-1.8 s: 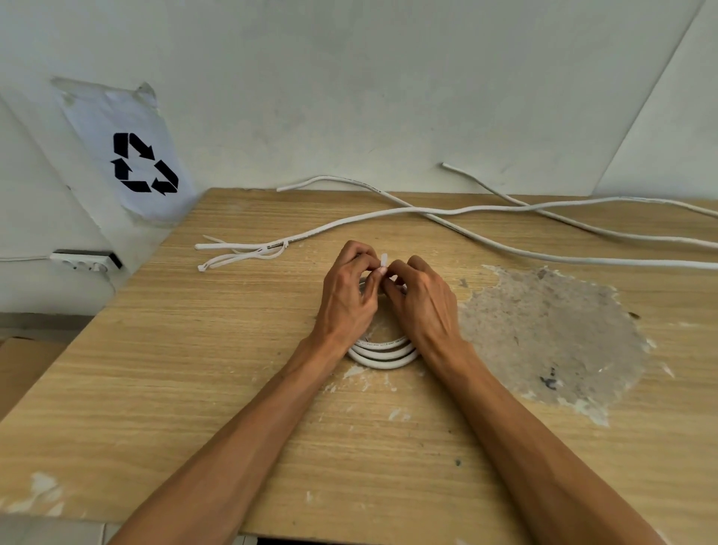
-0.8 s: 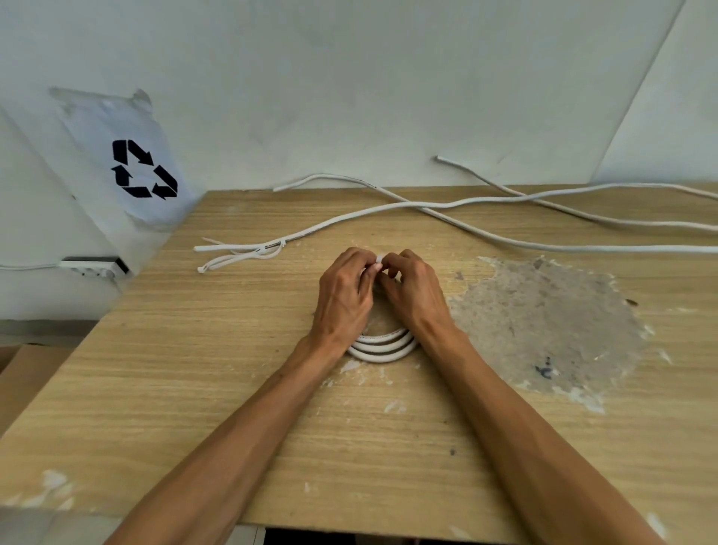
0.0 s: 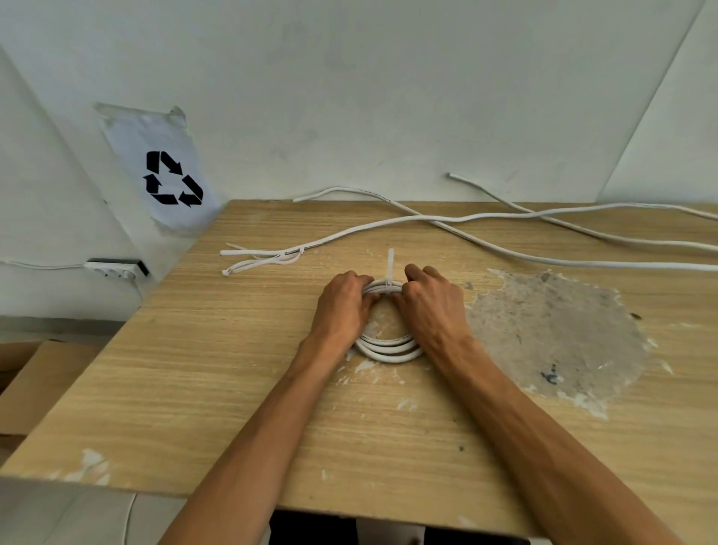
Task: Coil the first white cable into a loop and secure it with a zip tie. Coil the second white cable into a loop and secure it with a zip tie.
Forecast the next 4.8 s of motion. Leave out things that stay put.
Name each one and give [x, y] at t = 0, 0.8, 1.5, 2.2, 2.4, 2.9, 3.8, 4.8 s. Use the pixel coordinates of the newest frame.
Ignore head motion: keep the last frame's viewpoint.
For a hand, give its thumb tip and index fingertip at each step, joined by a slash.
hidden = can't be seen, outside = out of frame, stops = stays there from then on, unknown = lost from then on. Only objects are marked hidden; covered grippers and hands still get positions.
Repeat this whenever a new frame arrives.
coiled white cable: [388, 324] [213, 333] [148, 364] [137, 367] stops
long white cable: [471, 218] [471, 218] [471, 218] [471, 218] [471, 218] [529, 213] [474, 118] [492, 39]
white zip tie: [389, 270] [174, 290] [95, 323] stops
left hand: [376, 287]/[376, 279] [175, 318]/[173, 316] [107, 338]/[79, 343] [384, 308]/[366, 277] [402, 283]/[385, 254] [388, 230]/[378, 216] [442, 109]/[415, 126] outside/[201, 46]
right hand: [396, 288]/[409, 288] [233, 322]/[243, 320] [179, 340]/[207, 328] [438, 286]/[445, 282] [478, 275]/[486, 266] [483, 271]/[488, 275] [471, 151]/[496, 101] [599, 58]/[636, 113]

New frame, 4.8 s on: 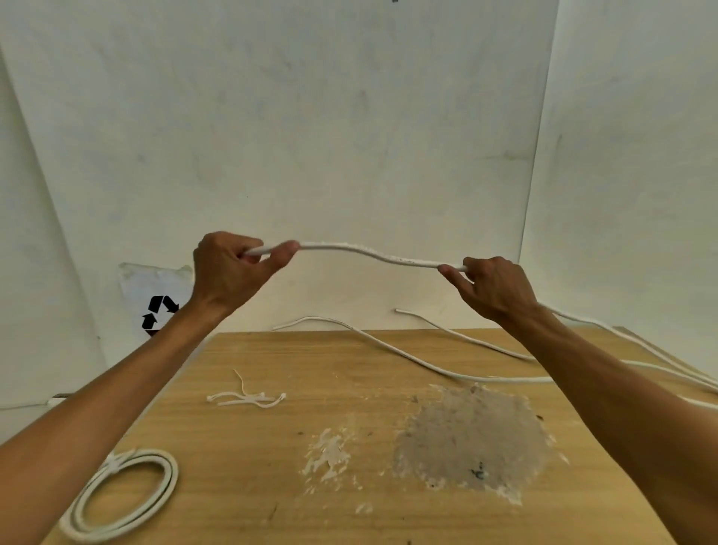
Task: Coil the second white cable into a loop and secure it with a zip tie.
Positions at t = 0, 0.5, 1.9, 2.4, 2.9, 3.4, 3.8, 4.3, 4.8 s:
long white cable: [387, 258] [379, 223] [280, 222] [300, 299] [312, 343] [338, 315] [307, 207] [209, 159] [131, 101]
left hand: [296, 239]/[242, 271] [299, 202]/[285, 252] [230, 212]/[238, 272] [247, 223]/[259, 277] [321, 308]/[320, 349] [313, 300]/[300, 347] [264, 241]/[258, 299] [160, 141]/[148, 225] [46, 65]/[46, 187]
right hand: [443, 264]/[476, 286] [398, 255]/[402, 278] [309, 241]/[312, 282] [336, 330]/[352, 338] [329, 353]/[352, 341] [347, 307]/[373, 283] [339, 186]/[363, 180] [253, 54]/[302, 55] outside

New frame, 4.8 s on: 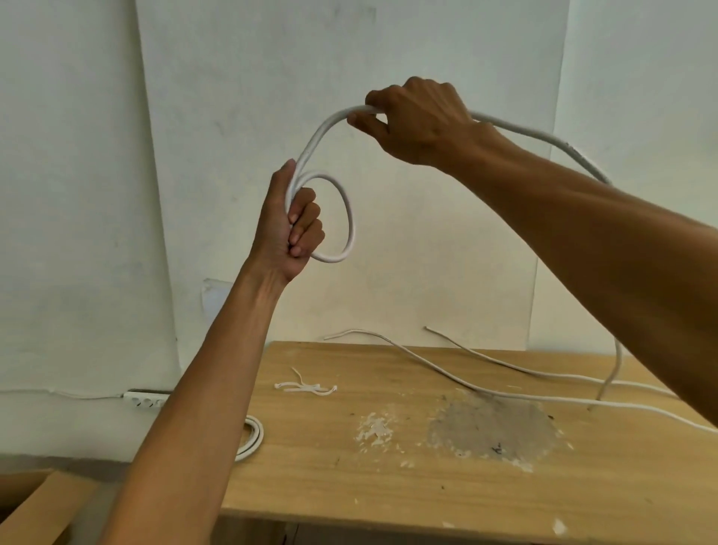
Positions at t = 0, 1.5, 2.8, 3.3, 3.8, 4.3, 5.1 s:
long white cable: [320, 180] [361, 267] [335, 128] [350, 168] [344, 173] [373, 282] [380, 326]
left hand: [294, 166]/[292, 219] [345, 233]/[351, 261] [287, 135]/[303, 174] [306, 159]/[311, 197] [314, 149]/[314, 188] [372, 247]/[356, 279] [387, 284]/[369, 319]
right hand: [353, 108]/[384, 114] [367, 224]/[382, 258] [394, 122]/[399, 165] [439, 260]/[441, 270] [417, 238]/[439, 244] [368, 314]/[392, 304] [365, 314]/[386, 272]

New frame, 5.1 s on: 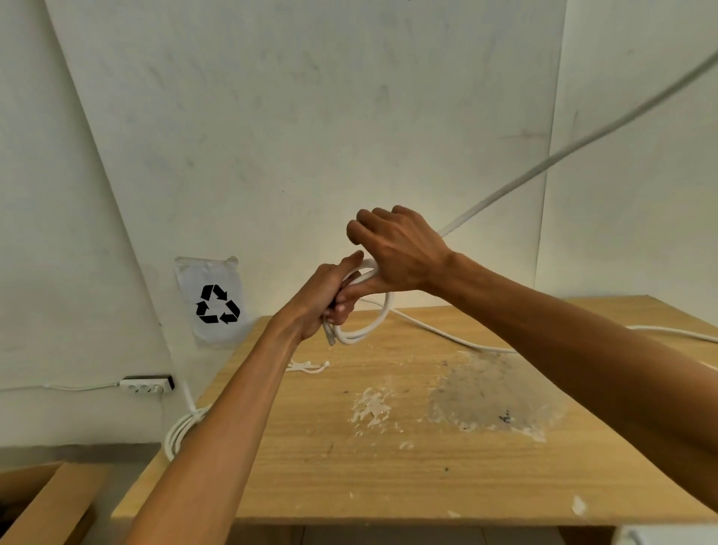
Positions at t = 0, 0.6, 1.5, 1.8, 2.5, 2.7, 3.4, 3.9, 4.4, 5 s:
long white cable: [359, 303] [349, 322] [356, 266] [358, 269] [292, 231] [304, 244] [352, 342] [376, 377] [366, 367] [364, 342]
left hand: [363, 252]/[344, 297] [343, 264]/[315, 297] [321, 234]/[326, 266] [332, 212]/[336, 251] [248, 200]/[253, 229] [280, 209]/[280, 240] [362, 289]/[368, 317] [369, 325]/[358, 351] [363, 306]/[369, 338] [349, 294]/[352, 319]
right hand: [338, 292]/[362, 236] [336, 269]/[368, 267] [351, 208]/[380, 239] [347, 207]/[377, 240] [387, 282]/[395, 291] [381, 291]/[384, 295] [347, 349]/[354, 275] [336, 349]/[352, 316] [358, 339]/[377, 343] [369, 317]/[382, 328]

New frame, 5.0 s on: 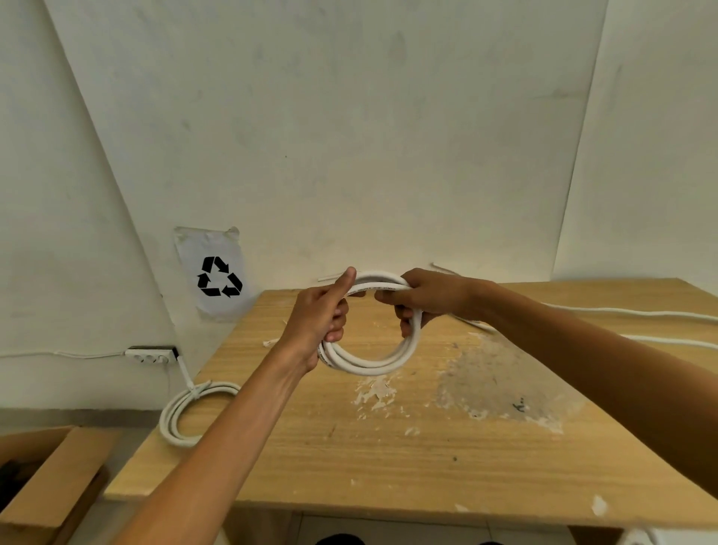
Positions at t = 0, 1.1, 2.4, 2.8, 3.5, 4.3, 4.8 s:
long white cable: [370, 324] [402, 387] [406, 392] [396, 377] [392, 368] [385, 363] [390, 362]
left hand: [355, 269]/[358, 297] [394, 375]/[388, 345] [412, 365]/[405, 359] [385, 347]/[373, 346] [380, 330]/[382, 348] [365, 326]/[369, 353] [369, 324]/[374, 350]
right hand: [376, 295]/[390, 308] [415, 365]/[414, 354] [425, 379]/[425, 359] [404, 361]/[414, 366] [399, 321]/[407, 349] [407, 319]/[395, 329] [390, 336]/[414, 338]

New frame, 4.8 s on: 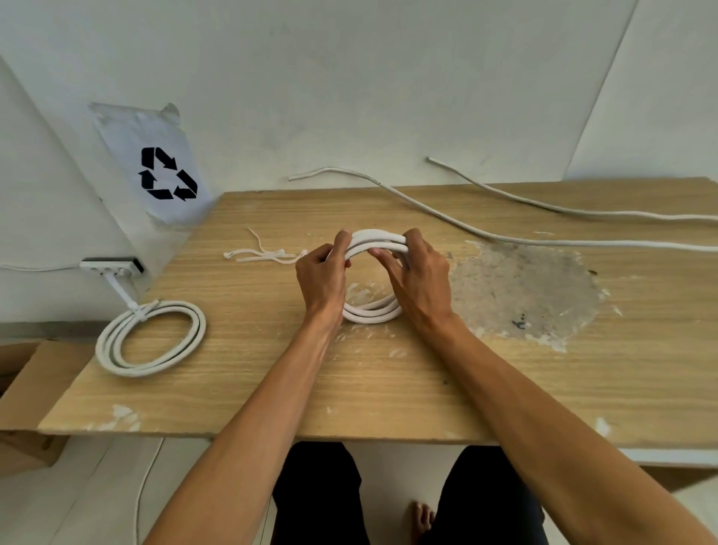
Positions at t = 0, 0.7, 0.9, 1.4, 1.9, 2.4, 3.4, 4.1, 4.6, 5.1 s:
long white cable: [374, 276] [379, 271] [353, 284] [313, 312] [317, 320] [321, 317] [335, 297] [345, 307] [347, 313] [344, 314]
white zip tie: hidden hidden hidden [282, 258] [282, 258] [288, 259] [363, 289] [325, 259] [306, 245] [320, 248]
left hand: [348, 231]/[354, 263] [372, 238]/[362, 218] [355, 247]/[341, 223] [310, 271]/[300, 270] [308, 275]/[306, 266] [309, 288]/[307, 266] [305, 275]/[304, 264] [318, 260]/[318, 270] [320, 259]/[301, 250] [319, 259]/[322, 244]
right hand: [375, 246]/[404, 248] [393, 241]/[405, 245] [361, 246]/[373, 245] [308, 275]/[325, 270] [315, 284]/[316, 267] [309, 257]/[299, 248] [383, 287]/[377, 294] [348, 269]/[343, 261] [353, 287]/[338, 265] [327, 273]/[327, 262]

